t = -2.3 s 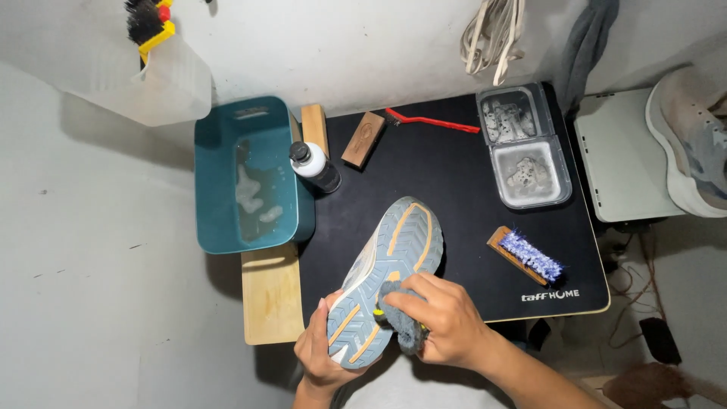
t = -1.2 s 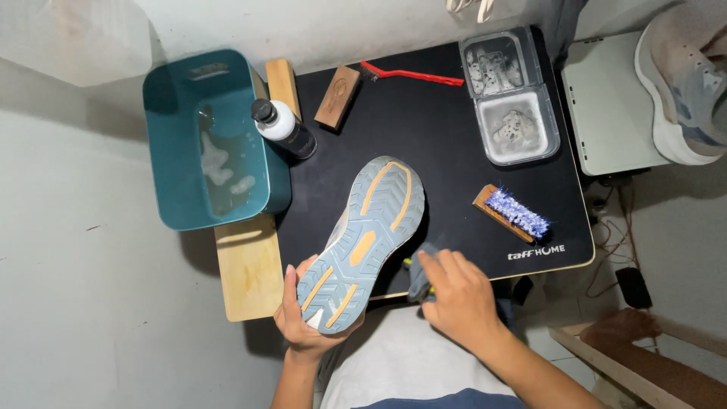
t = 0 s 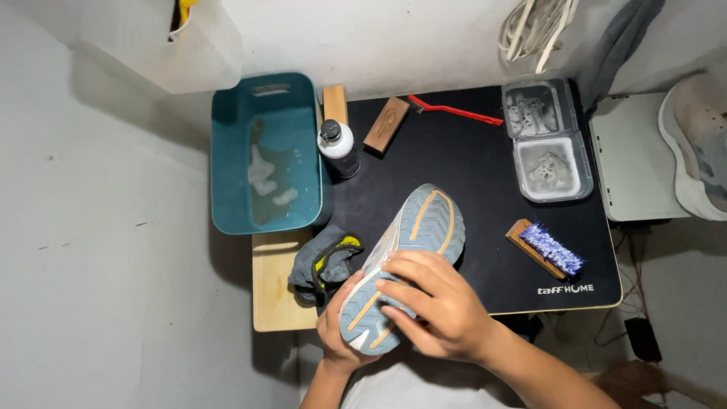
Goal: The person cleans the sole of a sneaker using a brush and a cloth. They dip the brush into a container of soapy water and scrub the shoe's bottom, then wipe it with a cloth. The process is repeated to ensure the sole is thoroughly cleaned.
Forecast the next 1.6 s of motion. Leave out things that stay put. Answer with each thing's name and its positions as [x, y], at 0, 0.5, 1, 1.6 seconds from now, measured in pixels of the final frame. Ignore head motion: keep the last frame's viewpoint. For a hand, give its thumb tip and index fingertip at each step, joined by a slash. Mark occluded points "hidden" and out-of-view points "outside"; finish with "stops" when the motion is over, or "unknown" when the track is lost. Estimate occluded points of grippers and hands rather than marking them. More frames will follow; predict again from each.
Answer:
sneaker with blue and orange sole: [400, 264] [414, 270] [422, 259] [422, 259]
gray and yellow cloth: [323, 262] [323, 262] [323, 262] [298, 284]
left hand: [387, 328]/[349, 287] [403, 332]/[360, 283] [317, 296]/[317, 281] [292, 297]/[294, 274]
right hand: [387, 307]/[382, 286] [443, 328]/[464, 291] [405, 321]/[390, 307] [407, 321]/[394, 310]

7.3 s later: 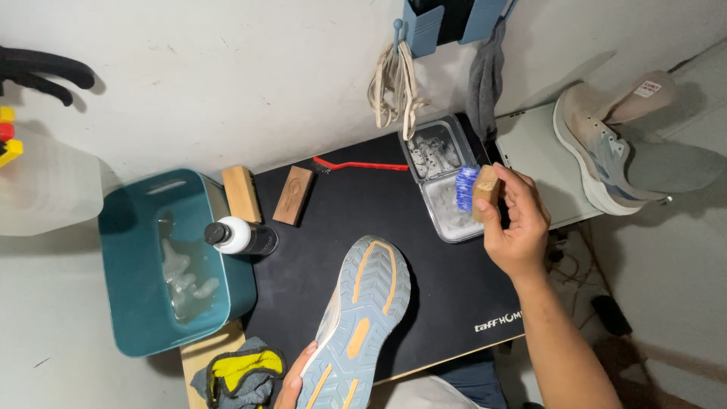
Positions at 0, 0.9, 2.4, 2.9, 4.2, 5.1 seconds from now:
sneaker with blue and orange sole: [357, 334] [343, 351] [341, 351] [341, 351] [337, 356] [324, 363]
wooden brush with blue bristles: [477, 191] [468, 194] [469, 193] [470, 200] [479, 199] [348, 319]
left hand: [295, 379]/[310, 350] outside/[287, 391] outside/[284, 389] [338, 380]/outside outside/[277, 394] outside/[281, 397]
right hand: [484, 198]/[496, 170] [476, 211]/[486, 181] [471, 198]/[476, 179] [471, 203]/[473, 185] [489, 202]/[476, 187] [321, 354]/[336, 332]

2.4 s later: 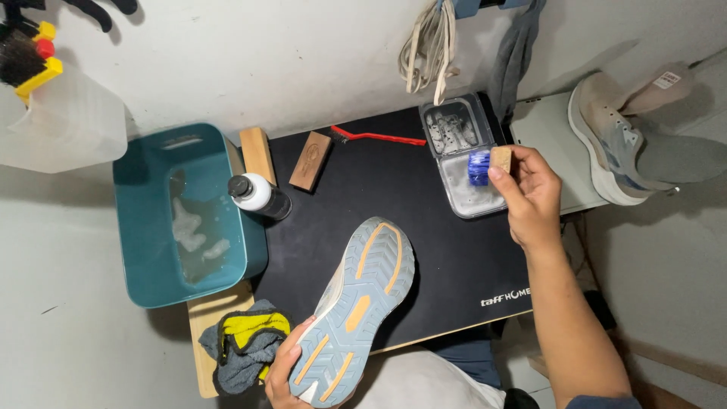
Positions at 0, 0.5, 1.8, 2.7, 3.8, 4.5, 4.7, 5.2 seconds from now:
sneaker with blue and orange sole: [356, 311] [352, 314] [351, 316] [338, 323] [341, 320] [338, 317] stops
wooden brush with blue bristles: [491, 165] [491, 171] [500, 172] [369, 277] [366, 314] [383, 264] [363, 315] [360, 316]
left hand: [350, 366]/[299, 342] [348, 342]/[346, 384] [358, 384]/[293, 347] [350, 396]/[296, 351] [323, 371]/[296, 353] [301, 401]/[293, 343] [311, 362]/[293, 343] [313, 360]/[291, 344]
right hand: [493, 169]/[499, 151] [493, 175]/[496, 157] [510, 173]/[498, 160] [340, 308]/[355, 289] [334, 348]/[350, 325] [355, 285]/[369, 266] [332, 357]/[345, 328] [325, 352]/[340, 325]

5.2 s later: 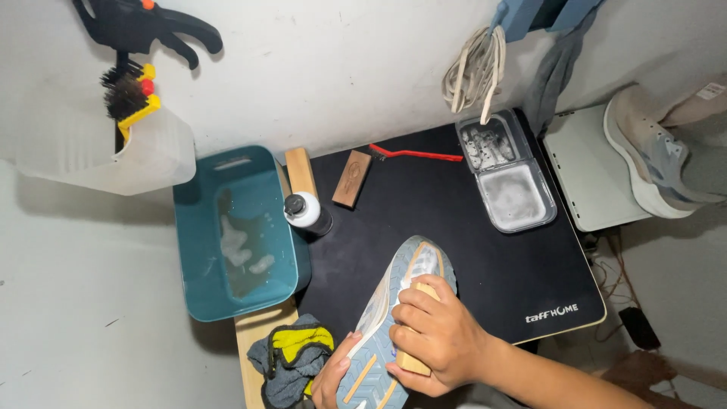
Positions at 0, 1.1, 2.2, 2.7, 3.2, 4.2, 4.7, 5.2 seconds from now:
sneaker with blue and orange sole: [392, 327] [413, 345] [402, 333] [402, 328] [404, 335] stops
wooden brush with blue bristles: [418, 329] [445, 349] [423, 361] [434, 365] [434, 271] [430, 378] [432, 361] [439, 350]
left hand: [369, 373]/[346, 357] [402, 390]/[365, 377] [383, 387]/[355, 364] outside/[355, 361] [406, 397]/[357, 363] [382, 381]/[360, 365] [383, 384]/[360, 360] [400, 401]/[365, 365]
right hand: [386, 365]/[398, 338] [409, 377]/[423, 353] [394, 406]/[401, 369] [414, 406]/[408, 370] [407, 300]/[417, 282] [413, 404]/[412, 390] [409, 407]/[411, 370] [419, 390]/[420, 353]

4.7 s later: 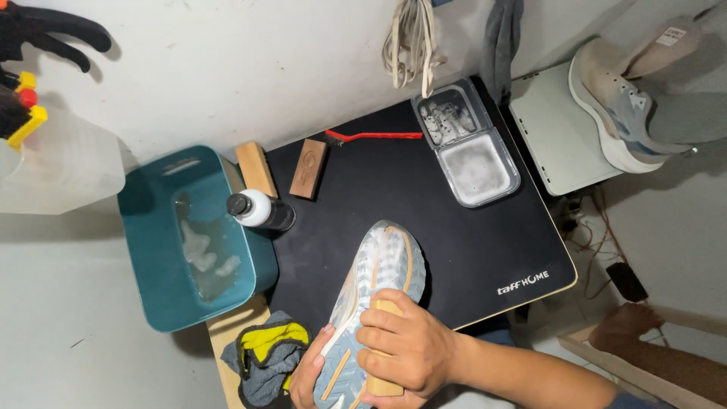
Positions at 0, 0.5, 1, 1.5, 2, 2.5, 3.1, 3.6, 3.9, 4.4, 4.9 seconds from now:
sneaker with blue and orange sole: [369, 315] [368, 318] [364, 324] [360, 319] [353, 317] [367, 313] [358, 318] [371, 320] [375, 314] stops
wooden brush with blue bristles: [385, 348] [394, 335] [392, 330] [385, 292] [372, 282] [377, 220] [379, 295] [393, 240] [406, 370] [450, 334] [417, 272]
left hand: [344, 374]/[321, 353] [364, 389]/[325, 357] [355, 380]/[322, 362] [358, 368]/[317, 357] [346, 373]/[314, 352] [345, 383]/[316, 355] [342, 397]/[322, 354] [359, 378]/[325, 361] [361, 373]/[327, 360] [396, 382]/[326, 362] [382, 382]/[333, 359]
right hand: [361, 397]/[366, 359] [374, 378]/[375, 340] [369, 379]/[375, 334] [361, 336]/[366, 297] [353, 326]/[360, 293] [358, 240]/[367, 227] [365, 339]/[366, 310] [369, 259]/[381, 243] [411, 407]/[386, 387] [434, 363]/[436, 331] [390, 295]/[401, 274]

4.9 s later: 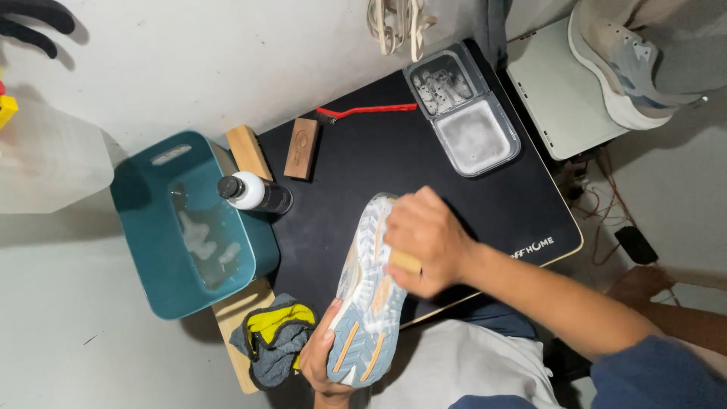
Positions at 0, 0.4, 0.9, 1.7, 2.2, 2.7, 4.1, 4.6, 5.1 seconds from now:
sneaker with blue and orange sole: [375, 291] [365, 300] [371, 291] [371, 291] [368, 296] [354, 302] [361, 298] [365, 294] [374, 293]
wooden brush with blue bristles: [410, 243] [393, 297] [413, 286] [398, 217] [385, 344] [373, 265] [381, 279] [374, 222] [402, 198]
left hand: [383, 353]/[333, 334] [337, 390]/[323, 339] [386, 360]/[327, 333] [386, 357]/[326, 332] [337, 363]/[324, 338] [356, 361]/[321, 339] [357, 355]/[326, 338] [349, 360]/[325, 332] [356, 348]/[329, 336]
right hand: [384, 267]/[395, 246] [372, 338]/[383, 303] [403, 323]/[405, 291] [375, 235]/[387, 219] [374, 380]/[373, 352] [356, 305]/[365, 274] [366, 318]/[372, 287] [347, 250]/[363, 229] [392, 186]/[395, 200]

